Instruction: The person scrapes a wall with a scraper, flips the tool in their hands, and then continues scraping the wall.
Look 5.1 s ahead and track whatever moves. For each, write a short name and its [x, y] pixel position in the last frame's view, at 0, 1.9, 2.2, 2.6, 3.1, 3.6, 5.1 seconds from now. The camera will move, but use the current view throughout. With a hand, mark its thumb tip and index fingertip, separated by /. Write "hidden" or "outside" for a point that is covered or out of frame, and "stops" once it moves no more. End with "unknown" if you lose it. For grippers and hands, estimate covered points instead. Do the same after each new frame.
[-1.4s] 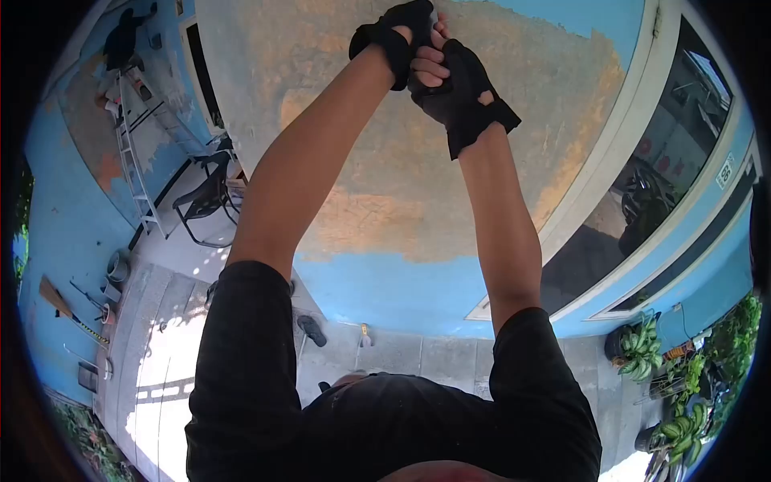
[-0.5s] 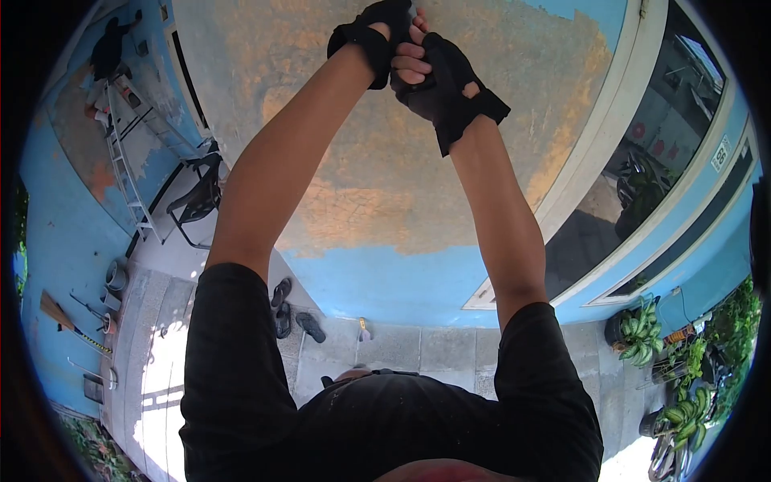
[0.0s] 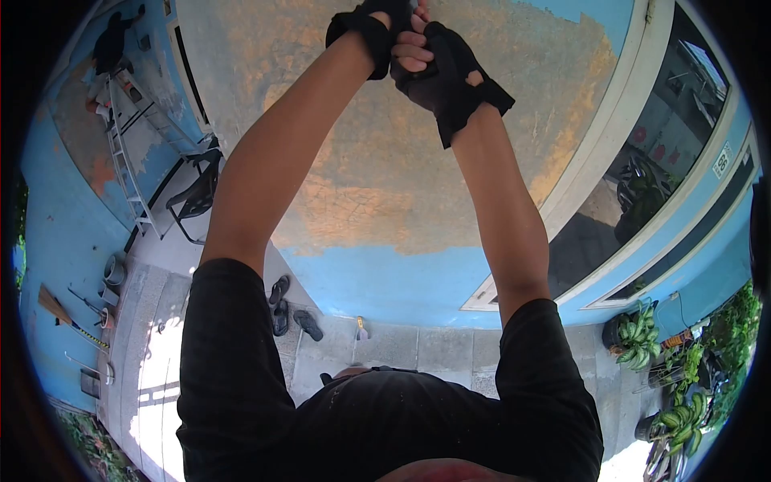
metal scraper with black handle: [413, 7] [423, 75] [397, 251] [374, 333] [380, 351] [431, 370] [385, 252]
left hand: outside/[419, 7] [422, 50]/[431, 69] [390, 246]/[411, 251] [350, 347]/[378, 349] [331, 369]/[367, 362] [382, 393]/[404, 375] [357, 259]/[366, 262]
right hand: [417, 19]/[427, 16] [426, 83]/[426, 75] [390, 270]/[398, 250] [367, 352]/[379, 335] [375, 371]/[385, 352] [428, 394]/[435, 372] [380, 273]/[388, 255]

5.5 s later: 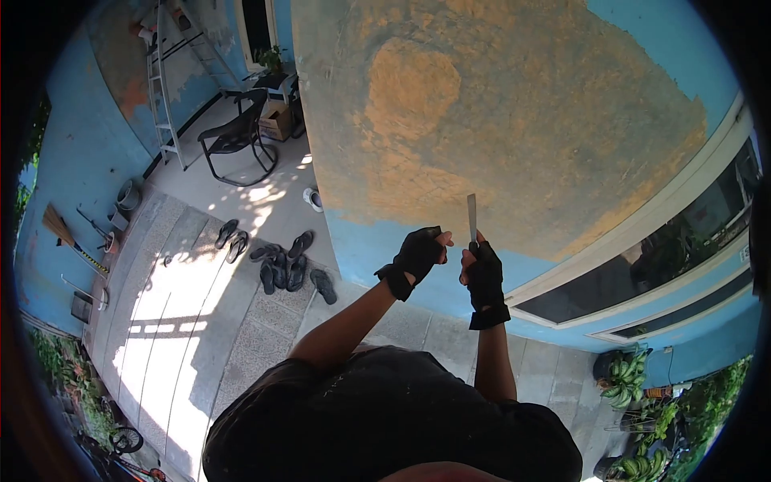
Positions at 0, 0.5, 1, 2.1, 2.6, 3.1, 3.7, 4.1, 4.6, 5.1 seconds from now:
metal scraper with black handle: [473, 230] [539, 134] [580, 41] [564, 5] [565, 4] [567, 9] [566, 1] [563, 12] [562, 57] [459, 262]
left hand: [448, 234]/[449, 245] [515, 171]/[522, 137] [569, 47]/[562, 30] outside/[570, 10] outside/[565, 12] outside/[570, 14] outside/[568, 3] outside/[563, 15] [549, 37]/[554, 55] [454, 278]/[470, 276]
right hand: [464, 252]/[472, 231] [536, 156]/[538, 132] [585, 56]/[582, 45] [571, 22]/[578, 22] [571, 20]/[580, 18] [569, 22]/[577, 18] [568, 16]/[577, 11] [569, 25]/[577, 22] [580, 79]/[582, 80] [459, 288]/[464, 274]

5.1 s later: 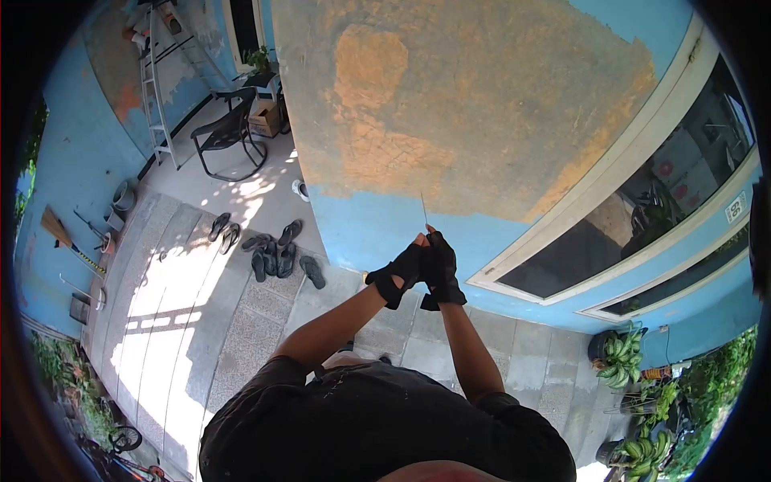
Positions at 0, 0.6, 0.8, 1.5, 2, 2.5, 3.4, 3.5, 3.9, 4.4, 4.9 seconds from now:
metal scraper with black handle: [425, 218] [434, 247] [394, 261] [326, 291] [362, 287] [408, 286] [450, 229] [448, 219] [438, 171] outside outside
left hand: [422, 236]/[439, 235] [401, 270]/[419, 274] [381, 282]/[402, 279] [319, 304]/[337, 312] [316, 307]/[355, 311] [343, 314]/[379, 309] [420, 243]/[441, 245] [424, 221]/[443, 225] [440, 163]/[456, 177] outside outside
right hand: [423, 238]/[429, 227] [425, 264]/[435, 250] [386, 282]/[395, 268] [324, 316]/[333, 299] [357, 307]/[367, 292] [396, 305]/[410, 292] [445, 253]/[447, 242] [445, 238]/[445, 229] [443, 197]/[434, 195] outside outside

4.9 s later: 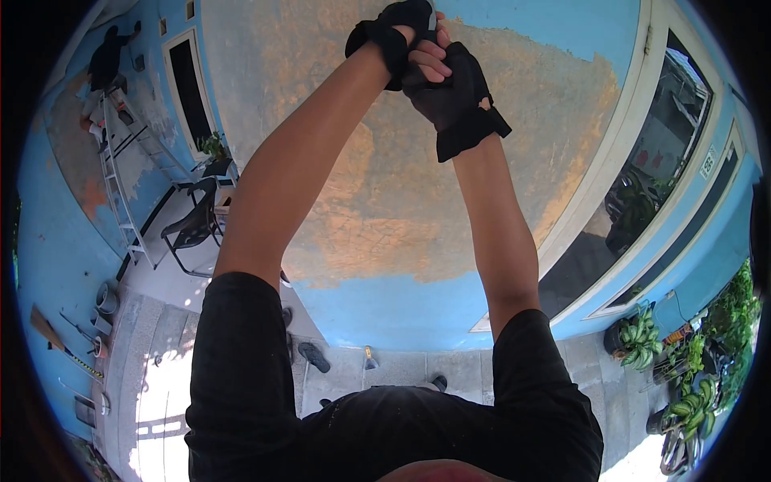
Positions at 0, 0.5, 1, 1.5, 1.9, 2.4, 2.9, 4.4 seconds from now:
left hand: [426, 6]/[442, 22] outside/[447, 17] outside/[421, 16] [430, 9]/[428, 31] [427, 3]/[436, 28] [426, 7]/[425, 28] outside/[441, 17] outside/[429, 13]
right hand: [443, 30]/[444, 15] [434, 33]/[439, 18] [430, 31]/[435, 17] [437, 32]/[439, 18] [438, 32]/[442, 16] [442, 42]/[449, 33] [445, 24]/[450, 22] [439, 25]/[446, 25]

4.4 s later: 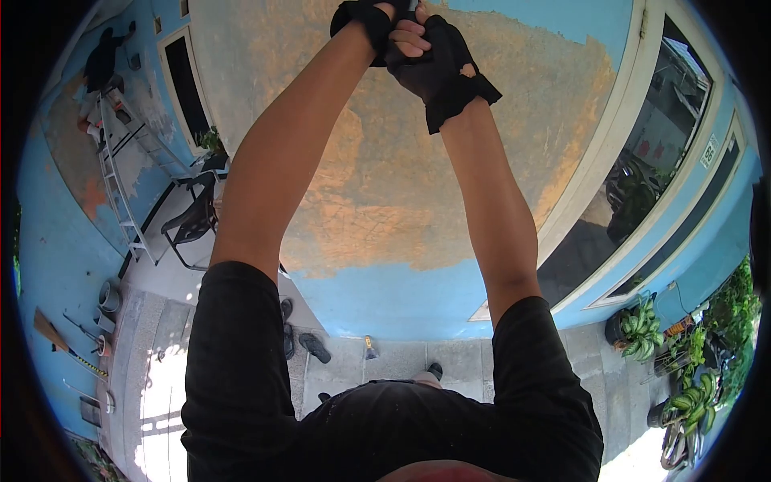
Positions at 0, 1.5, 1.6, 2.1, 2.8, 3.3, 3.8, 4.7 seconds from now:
metal scraper with black handle: [412, 7] [413, 3] [418, 16] [419, 17] [421, 17] [429, 65] [421, 265] [452, 326]
left hand: outside outside/[415, 8] outside/[418, 10] outside/[423, 11] [417, 1]/[428, 16] [426, 37]/[435, 60] [420, 277]/[431, 281] [438, 338]/[450, 339]
right hand: [421, 9]/[427, 8] [419, 4]/outside [424, 20]/[423, 23] [420, 22]/[424, 19] [430, 26]/[428, 17] [440, 74]/[434, 61] [419, 284]/[427, 274] [454, 338]/[450, 332]

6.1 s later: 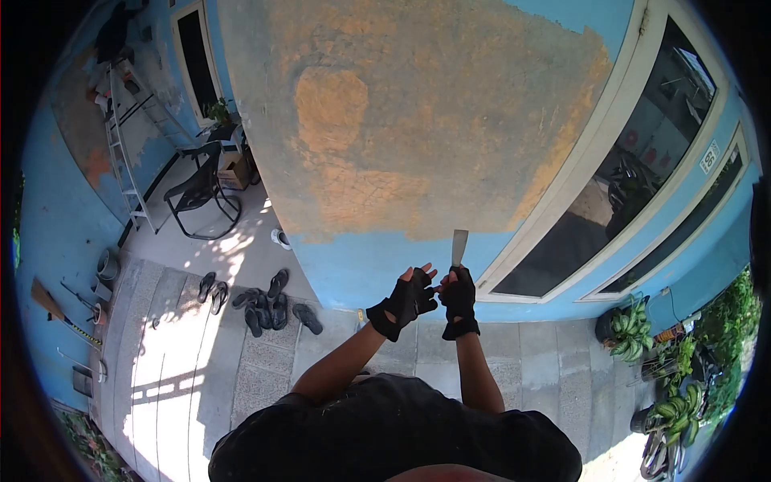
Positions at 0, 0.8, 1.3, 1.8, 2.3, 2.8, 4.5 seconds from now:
metal scraper with black handle: [458, 258] [411, 222] [424, 96] [433, 17] [435, 8] stops
left hand: [409, 265]/[433, 266] [394, 219]/[423, 224] [423, 80]/[440, 84] [434, 0]/[445, 17] outside/[441, 10] outside/[440, 9] outside/[439, 0]
right hand: [453, 271]/[449, 266] [418, 239]/[411, 235] [437, 108]/[437, 110] [445, 27]/[446, 16] [441, 16]/[441, 11] [438, 22]/[440, 16] [434, 10]/[436, 10]

